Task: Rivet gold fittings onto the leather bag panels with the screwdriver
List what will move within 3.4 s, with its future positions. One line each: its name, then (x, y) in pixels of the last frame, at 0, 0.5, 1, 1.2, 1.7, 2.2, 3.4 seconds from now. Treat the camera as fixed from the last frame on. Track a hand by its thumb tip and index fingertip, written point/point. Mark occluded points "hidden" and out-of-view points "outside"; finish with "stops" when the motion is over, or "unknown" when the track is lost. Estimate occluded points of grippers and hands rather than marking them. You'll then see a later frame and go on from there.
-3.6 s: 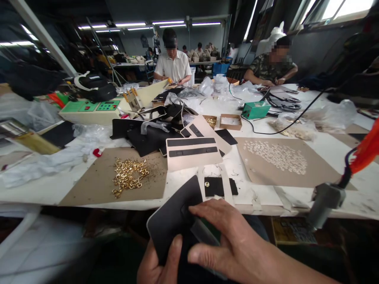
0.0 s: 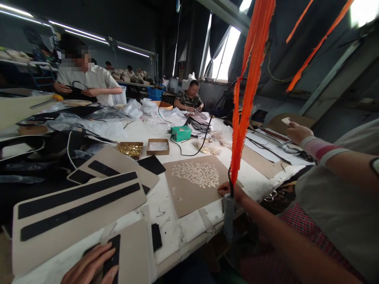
grey electric screwdriver: (229, 216) (229, 216) (229, 216) (229, 216) (229, 216) (229, 216) (116, 231)
right hand: (218, 190)/(221, 193) (215, 183)/(221, 186) unknown

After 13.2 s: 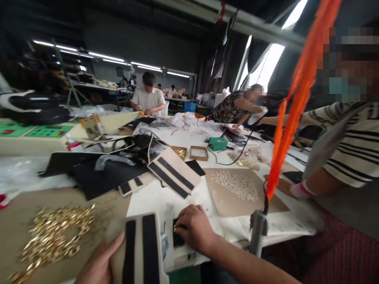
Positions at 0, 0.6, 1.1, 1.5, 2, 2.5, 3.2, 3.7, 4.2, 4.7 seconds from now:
beige leather panel with black stripes: (137, 256) outside outside outside outside outside outside (183, 278) stops
left hand: (128, 230)/(130, 219) (127, 238)/(135, 229) (130, 238)/(138, 230) (147, 267)/(152, 251) (181, 283)/(183, 264) (177, 237)/(178, 233) (175, 231)/(177, 232) (176, 229)/(177, 227) (176, 229)/(176, 225) (174, 230)/(173, 221)
right hand: (175, 233)/(175, 231) (179, 233)/(176, 234) (181, 234)/(176, 231) (177, 272)/(172, 258) (184, 269)/(181, 265) (185, 229)/(187, 233) (184, 228)/(186, 219) (184, 228)/(186, 218) (184, 227)/(185, 223) (185, 229)/(187, 222)

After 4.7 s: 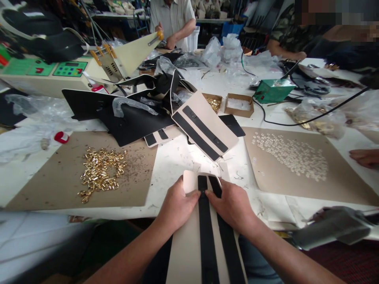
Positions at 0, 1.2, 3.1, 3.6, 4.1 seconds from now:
beige leather panel with black stripes: (207, 235) (205, 196) hidden (202, 238) (205, 242)
right hand: (210, 190)/(212, 183) (328, 245)/(328, 229) (324, 174)/(332, 177) unknown

